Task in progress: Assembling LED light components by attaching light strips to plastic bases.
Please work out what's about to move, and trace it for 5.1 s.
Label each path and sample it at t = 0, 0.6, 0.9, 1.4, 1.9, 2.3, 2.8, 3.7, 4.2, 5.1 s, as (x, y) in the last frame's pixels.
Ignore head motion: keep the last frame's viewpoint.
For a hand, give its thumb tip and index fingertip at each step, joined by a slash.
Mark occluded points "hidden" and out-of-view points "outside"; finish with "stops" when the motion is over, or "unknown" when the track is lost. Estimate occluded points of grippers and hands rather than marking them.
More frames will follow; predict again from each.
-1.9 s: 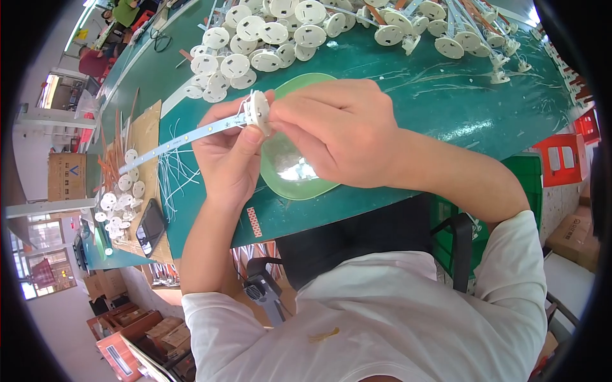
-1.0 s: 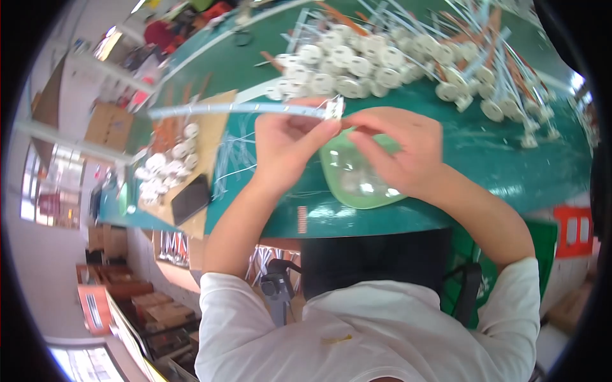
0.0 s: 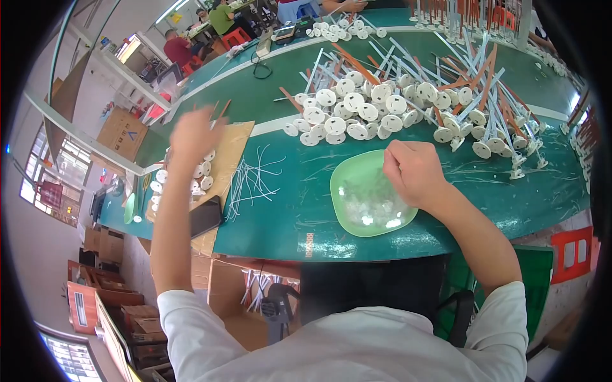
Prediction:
LED strip with round white base: hidden hidden (302, 96) (371, 72) (331, 102) (337, 110) (334, 112) (347, 113) stops
left hand: (227, 124)/(216, 112) (297, 100)/(307, 88) (304, 100)/(304, 90) (362, 147)/(373, 133) (355, 160)/(373, 140) (368, 176)/(383, 154) (360, 172)/(376, 148) (360, 165)/(379, 149) stops
right hand: (391, 156)/(396, 160) (376, 174)/(386, 174) (375, 174)/(385, 176) (380, 155)/(377, 138) (376, 167)/(373, 153) (382, 171)/(376, 156) (379, 174)/(376, 168) (383, 169)/(377, 162) (384, 168)/(381, 160) (385, 163)/(382, 155)

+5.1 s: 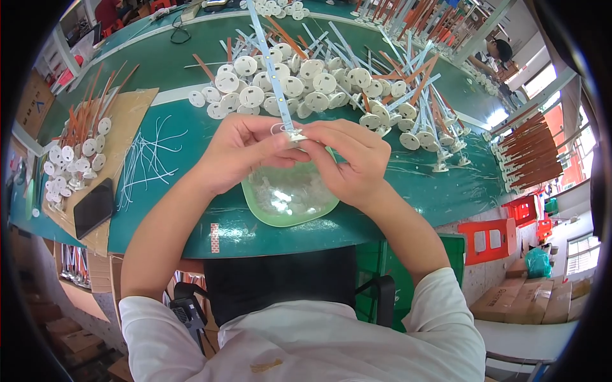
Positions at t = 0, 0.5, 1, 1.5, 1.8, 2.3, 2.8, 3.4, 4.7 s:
LED strip with round white base: (274, 76) (256, 72) (275, 80) (227, 94) (240, 105) (244, 96) (241, 110) (245, 102) (219, 54)
left hand: (287, 141)/(304, 130) (278, 110)/(281, 98) (285, 121)/(298, 109) (287, 128)/(291, 102) (283, 127)/(291, 104) (273, 114)/(283, 106) (273, 117)/(284, 101) (265, 120)/(280, 105) (281, 105)/(285, 98)
right hand: (311, 141)/(310, 130) (291, 196)/(287, 183) (298, 161)/(291, 155) (310, 132)/(310, 124) (307, 143)/(303, 134) (297, 144)/(290, 136) (302, 136)/(303, 128) (301, 143)/(301, 136) (297, 130)/(301, 119)

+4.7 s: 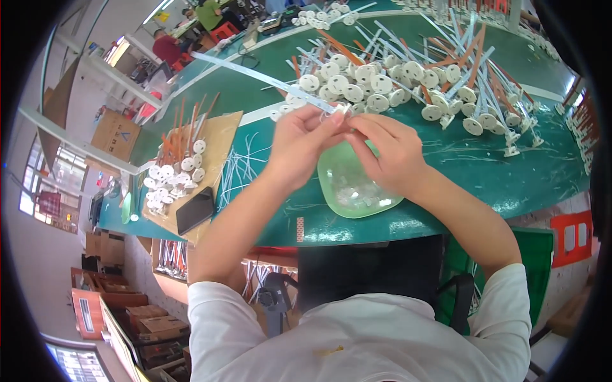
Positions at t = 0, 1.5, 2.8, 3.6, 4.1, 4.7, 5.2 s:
LED strip with round white base: hidden hidden hidden (331, 96) (326, 90) (293, 86) (305, 88)
left hand: (341, 115)/(345, 107) outside (272, 91)/(260, 82) (357, 150)/(365, 122) (355, 145)/(360, 111) (336, 128)/(332, 94) (345, 133)/(347, 110)
right hand: (358, 134)/(358, 124) (376, 120)/(375, 115) (371, 130)/(372, 127) (365, 146)/(367, 134) (364, 143)/(361, 135) (369, 165)/(368, 151) (364, 168)/(360, 164)

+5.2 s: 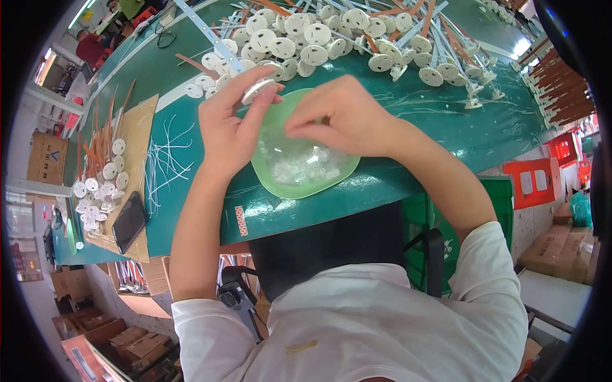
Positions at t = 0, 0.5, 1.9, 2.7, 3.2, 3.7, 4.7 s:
LED strip with round white base: (222, 50) (248, 64) (255, 73) (251, 100) (251, 99) (248, 98) (79, 159)
left hand: (276, 96)/(276, 69) (285, 105)/(280, 81) (252, 89)/(267, 45) (264, 113)/(260, 55) (267, 112)/(262, 61) (257, 97)/(264, 59) (93, 166)/(88, 157)
right hand: (304, 135)/(299, 131) (302, 108)/(303, 94) (307, 91)/(304, 80) (303, 114)/(304, 106) (292, 114)/(292, 107) (295, 107)/(293, 100) (301, 105)/(300, 101)

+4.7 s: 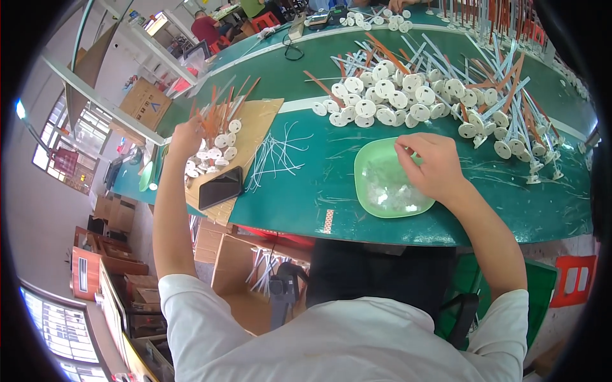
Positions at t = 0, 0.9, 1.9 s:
orange-backed LED strip with white base: (323, 88) (303, 90) (330, 88)
left hand: (204, 128)/(202, 119) (350, 113)/(343, 93) (349, 116)/(353, 100)
right hand: (405, 148)/(405, 145) (402, 160)/(401, 157) (409, 145)/(406, 124)

